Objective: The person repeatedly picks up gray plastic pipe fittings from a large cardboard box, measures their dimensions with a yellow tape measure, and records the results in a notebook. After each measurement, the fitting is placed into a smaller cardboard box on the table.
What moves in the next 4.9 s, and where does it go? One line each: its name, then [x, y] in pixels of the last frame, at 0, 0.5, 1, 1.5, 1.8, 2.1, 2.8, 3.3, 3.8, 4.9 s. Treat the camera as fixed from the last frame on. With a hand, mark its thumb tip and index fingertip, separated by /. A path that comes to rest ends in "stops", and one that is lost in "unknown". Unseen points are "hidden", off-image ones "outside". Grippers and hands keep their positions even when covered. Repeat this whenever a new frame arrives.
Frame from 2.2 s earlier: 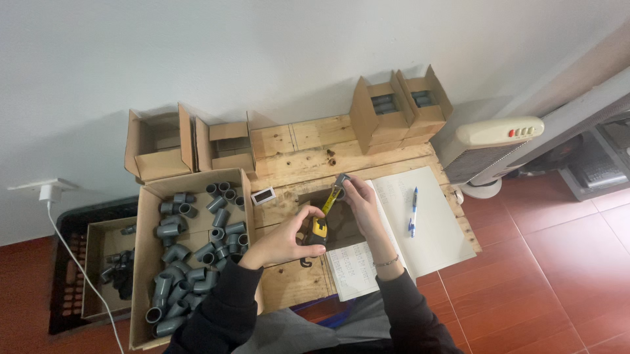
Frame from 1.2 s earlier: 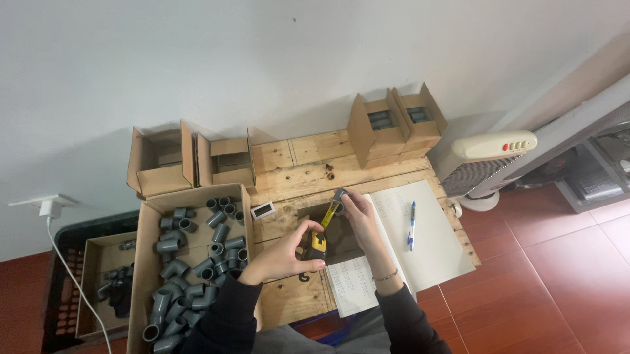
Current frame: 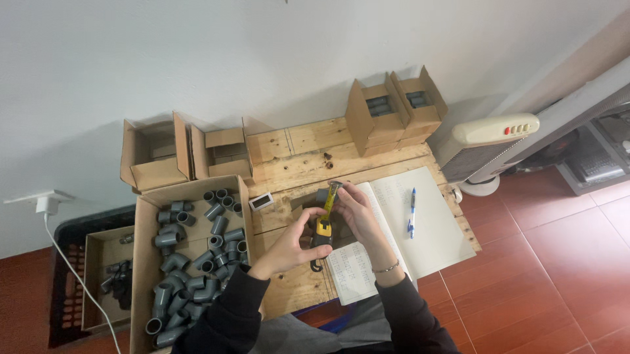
gray plastic elbow fitting: [329, 192] [328, 192] [329, 192] [331, 185] [332, 186] [333, 187] [333, 187] [333, 187] [340, 189] [343, 189]
right hand: [338, 188]/[331, 181] [337, 189]/[331, 182] [339, 190]/[331, 183] [333, 196]/[338, 185] [334, 197]/[340, 185] [335, 198]/[340, 186] [335, 196]/[341, 185] [335, 196]/[340, 185] [354, 188]/[337, 185] [357, 187]/[340, 186]

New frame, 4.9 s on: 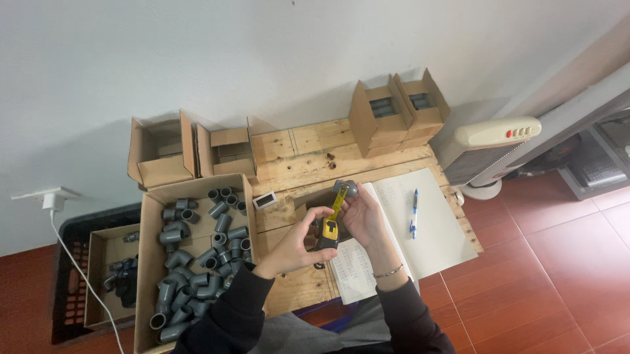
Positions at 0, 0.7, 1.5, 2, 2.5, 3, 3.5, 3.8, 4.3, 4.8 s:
yellow and black tape measure: [329, 233] [329, 232] [329, 231] [329, 232] [329, 232] [286, 212] [292, 238] [291, 240] [280, 237] [270, 233]
gray plastic elbow fitting: [346, 189] [336, 186] [335, 183] [337, 184] [336, 185] [346, 188] [346, 192] [346, 194] [346, 195] [343, 202]
left hand: [338, 254]/[333, 211] [339, 252]/[331, 211] [339, 251]/[331, 211] [339, 252]/[331, 211] [338, 252]/[331, 212] [305, 221]/[289, 200] [302, 251]/[286, 237] [294, 250]/[281, 235] [310, 272]/[306, 207] [318, 259]/[311, 225]
right hand: [360, 187]/[343, 185] [347, 190]/[345, 187] [347, 190]/[345, 187] [348, 191]/[347, 187] [349, 190]/[346, 187] [362, 192]/[350, 184] [364, 184]/[351, 186] [362, 185]/[350, 187] [357, 186]/[348, 185] [350, 191]/[339, 191]

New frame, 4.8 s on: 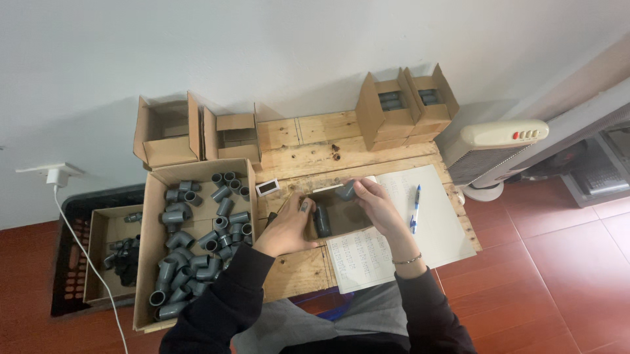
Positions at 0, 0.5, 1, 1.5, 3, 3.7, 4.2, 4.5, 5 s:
gray plastic elbow fitting: [346, 191] [336, 212] [335, 225] stops
blue and white pen: [415, 208] [415, 208] [415, 208] hidden [437, 197] stops
right hand: [354, 179]/[343, 179] [330, 207]/[331, 200] [330, 221]/[329, 217] [399, 191]/[395, 186] [419, 188]/[419, 189] [420, 188]/[420, 193] [422, 187]/[420, 193] [424, 187]/[420, 193] [419, 187]/[421, 185]

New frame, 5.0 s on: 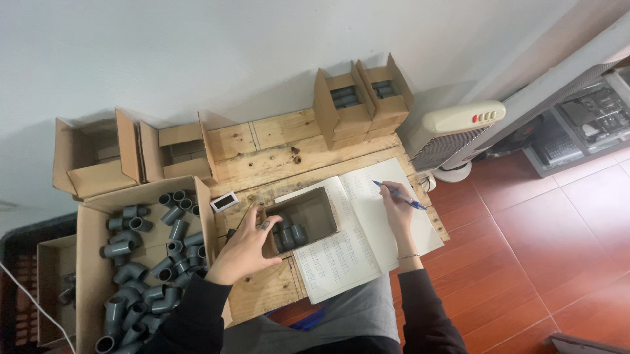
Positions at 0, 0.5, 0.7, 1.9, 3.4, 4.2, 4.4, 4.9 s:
gray plastic elbow fitting: [130, 271] [130, 271] [130, 271] [130, 271] [130, 271] [124, 262] [123, 259] [119, 252]
blue and white pen: [400, 195] [397, 192] [398, 194] [404, 199] [388, 203] stops
left hand: [280, 262]/[279, 223] [280, 262]/[279, 221] [281, 263]/[279, 222] [281, 263]/[280, 222] [253, 282]/[245, 228] [128, 276]/[131, 264] [131, 275]/[132, 266] [132, 276]/[120, 254]
right hand: [381, 186]/[383, 183] [381, 183]/[379, 188] [385, 184]/[383, 189] [395, 191]/[391, 201] [405, 199]/[393, 189] [404, 195]/[394, 188] [405, 195]/[394, 188] [412, 193]/[403, 184]

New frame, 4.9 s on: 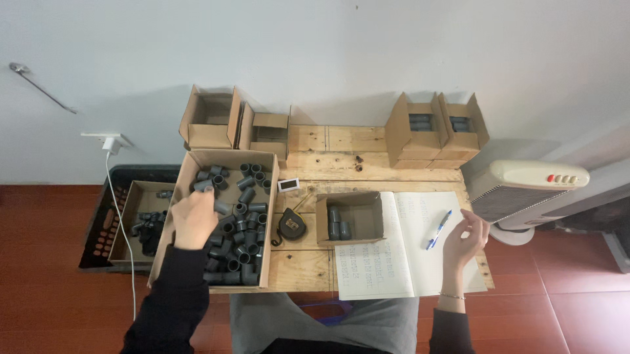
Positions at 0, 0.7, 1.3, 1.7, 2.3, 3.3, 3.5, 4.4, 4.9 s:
yellow and black tape measure: [291, 225] [299, 232] [308, 211] [325, 213] [331, 217] stops
gray plastic elbow fitting: [207, 193] [350, 186] [358, 182] [357, 181] [358, 182] [358, 182] [357, 183] [363, 180] [361, 179]
left hand: [211, 213]/[207, 194] [309, 212]/[310, 204] [313, 218]/[301, 195] [334, 226]/[335, 191] [339, 232]/[341, 197] stops
right hand: [468, 223]/[461, 211] [351, 191]/[351, 176] [359, 186]/[362, 172] [358, 187]/[362, 173] [352, 188]/[357, 174] [353, 187]/[356, 175] [352, 188]/[355, 174] [362, 184]/[363, 172] [360, 184]/[363, 172]

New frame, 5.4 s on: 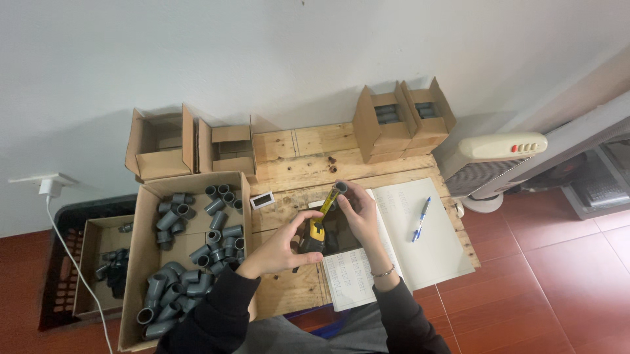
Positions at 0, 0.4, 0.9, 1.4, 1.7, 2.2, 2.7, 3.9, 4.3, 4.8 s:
gray plastic elbow fitting: [340, 190] [339, 192] [344, 189] [344, 190] [344, 190] [343, 191] [344, 190] [342, 189] [333, 195] [329, 196]
right hand: [339, 195]/[339, 181] [338, 195]/[339, 181] [350, 187]/[347, 177] [348, 188]/[346, 178] [348, 190]/[345, 181] [349, 188]/[347, 179] [348, 188]/[346, 179] [346, 192]/[349, 187] [337, 199]/[333, 186] [342, 195]/[334, 189]

